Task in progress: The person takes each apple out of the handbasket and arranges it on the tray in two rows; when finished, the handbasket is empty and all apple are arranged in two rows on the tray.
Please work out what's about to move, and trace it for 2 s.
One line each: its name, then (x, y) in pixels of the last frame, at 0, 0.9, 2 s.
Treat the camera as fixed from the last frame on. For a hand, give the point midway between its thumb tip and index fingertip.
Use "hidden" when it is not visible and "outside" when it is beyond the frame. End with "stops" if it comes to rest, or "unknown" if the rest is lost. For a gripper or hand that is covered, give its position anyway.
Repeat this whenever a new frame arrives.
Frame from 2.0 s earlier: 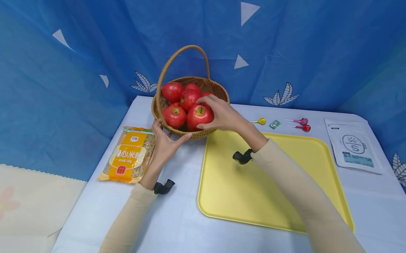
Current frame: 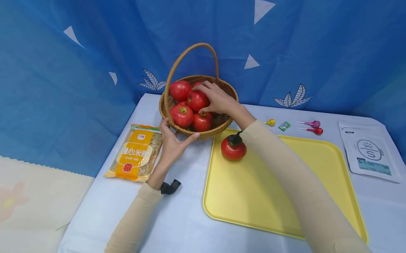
red apple: (198, 100) (260, 138) (263, 154)
right hand: (195, 101) (265, 138) (236, 127)

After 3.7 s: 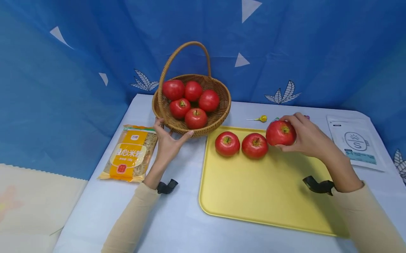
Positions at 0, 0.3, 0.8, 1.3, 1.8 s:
red apple: (280, 134) (285, 150) (276, 153) stops
right hand: (281, 135) (286, 151) (272, 141) (196, 99) (170, 86)

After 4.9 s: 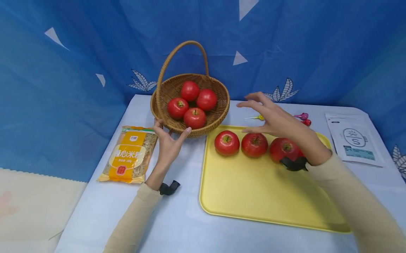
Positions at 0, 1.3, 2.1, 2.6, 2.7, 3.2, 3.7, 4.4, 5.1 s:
red apple: (207, 100) (206, 96) (229, 171) stops
red apple: (195, 118) (195, 118) (195, 118) (195, 118) (195, 118) (195, 118) (194, 118) (217, 108) (262, 171)
right hand: (242, 120) (205, 98) (229, 173) (224, 171) (222, 163) (194, 112) (192, 117) (215, 110) (260, 173)

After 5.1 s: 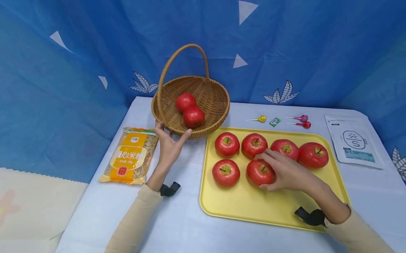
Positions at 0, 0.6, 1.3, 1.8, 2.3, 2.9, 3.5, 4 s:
red apple: (193, 117) (193, 117) (192, 118) (193, 117) (196, 107) (273, 141) (294, 172) (285, 174)
right hand: (259, 176) (244, 154) (189, 120) (192, 119) (197, 108) (277, 141) (298, 174) (300, 167)

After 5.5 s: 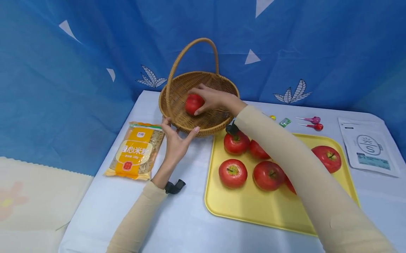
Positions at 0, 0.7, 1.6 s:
red apple: (194, 105) (193, 102) (320, 147)
right hand: (191, 104) (190, 102) (310, 145)

